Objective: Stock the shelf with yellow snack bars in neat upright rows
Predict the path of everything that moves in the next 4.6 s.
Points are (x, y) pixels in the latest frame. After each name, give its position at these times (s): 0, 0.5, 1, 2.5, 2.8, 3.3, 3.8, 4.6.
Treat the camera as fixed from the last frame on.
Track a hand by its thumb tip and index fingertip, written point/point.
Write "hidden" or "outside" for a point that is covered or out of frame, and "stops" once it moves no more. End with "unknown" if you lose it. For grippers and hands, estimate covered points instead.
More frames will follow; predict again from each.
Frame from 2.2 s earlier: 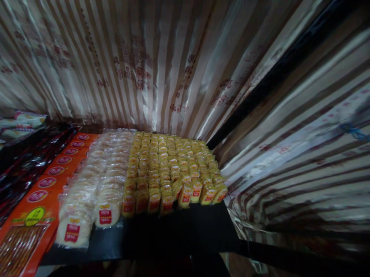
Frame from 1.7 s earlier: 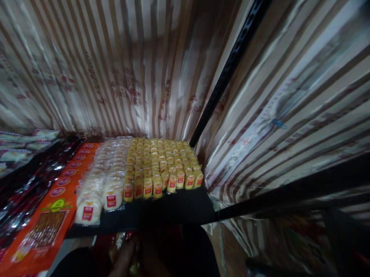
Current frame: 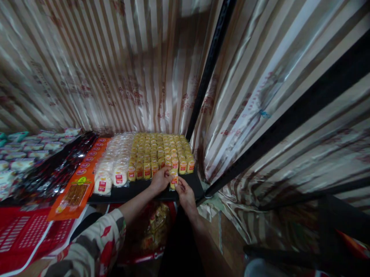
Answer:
yellow snack bar with red label: (174, 179) (175, 169) stops
left hand: (172, 176)/(172, 170) (174, 169)/(174, 164) (175, 167)/(176, 160) (168, 181)/(170, 177) (168, 184)/(170, 175) (170, 179)/(171, 172) (172, 175)/(171, 167) (171, 177)/(173, 170)
right hand: (176, 184)/(176, 177) (181, 181)/(179, 174) (186, 173)/(192, 164) (183, 169)/(190, 164) stops

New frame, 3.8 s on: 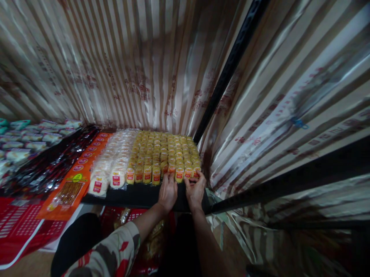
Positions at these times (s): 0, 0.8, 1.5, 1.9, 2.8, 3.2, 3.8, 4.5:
left hand: (174, 182)/(175, 172) (174, 184)/(177, 177) (177, 188)/(181, 181) (176, 189)/(182, 182) (164, 164)/(164, 160) (162, 162)/(161, 159) (165, 164)/(162, 161) (157, 211)/(164, 210)
right hand: (187, 176)/(196, 171) (189, 177)/(195, 173) (190, 177)/(193, 174) (191, 177)/(198, 173) (191, 177)/(197, 173) (192, 177)/(196, 173) (194, 177)/(196, 174) (195, 180)/(195, 176)

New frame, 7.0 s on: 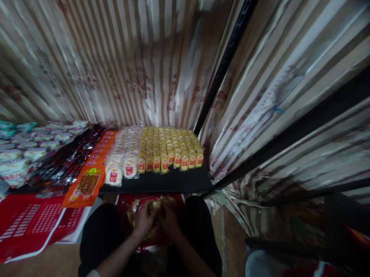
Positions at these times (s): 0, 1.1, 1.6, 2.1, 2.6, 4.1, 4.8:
yellow snack bar with red label: (156, 205) (176, 163) (174, 160) stops
left hand: (155, 207)/(155, 206) (168, 177)/(170, 167) (167, 178)/(169, 168) (167, 179)/(170, 167) (167, 180)/(171, 168) (176, 176)/(176, 165) (175, 176)/(175, 167)
right hand: (160, 212)/(158, 202) (176, 167)/(180, 163) (176, 165)/(179, 164) (174, 166)/(174, 165) (175, 167)/(174, 163) (182, 155)/(178, 154) (180, 173)/(176, 164)

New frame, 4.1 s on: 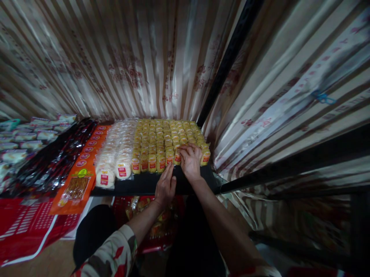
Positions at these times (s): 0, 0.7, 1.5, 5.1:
left hand: (174, 178)/(174, 165) (173, 177)/(174, 167) (172, 177)/(174, 167) (155, 230)/(154, 221)
right hand: (181, 153)/(177, 151) (179, 173)/(175, 163) (193, 164)/(207, 156) (154, 224)/(157, 214)

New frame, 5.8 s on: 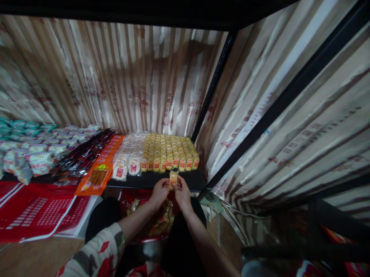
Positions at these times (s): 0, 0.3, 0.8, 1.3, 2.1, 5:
yellow snack bar with red label: (173, 179) (177, 175) (178, 166) stops
left hand: (170, 188)/(173, 182) (174, 182)/(177, 177) (174, 173)/(175, 169) stops
right hand: (174, 184)/(175, 177) (176, 180)/(179, 172) (176, 171)/(182, 164) (177, 169)/(181, 163) (178, 171)/(178, 164) unknown

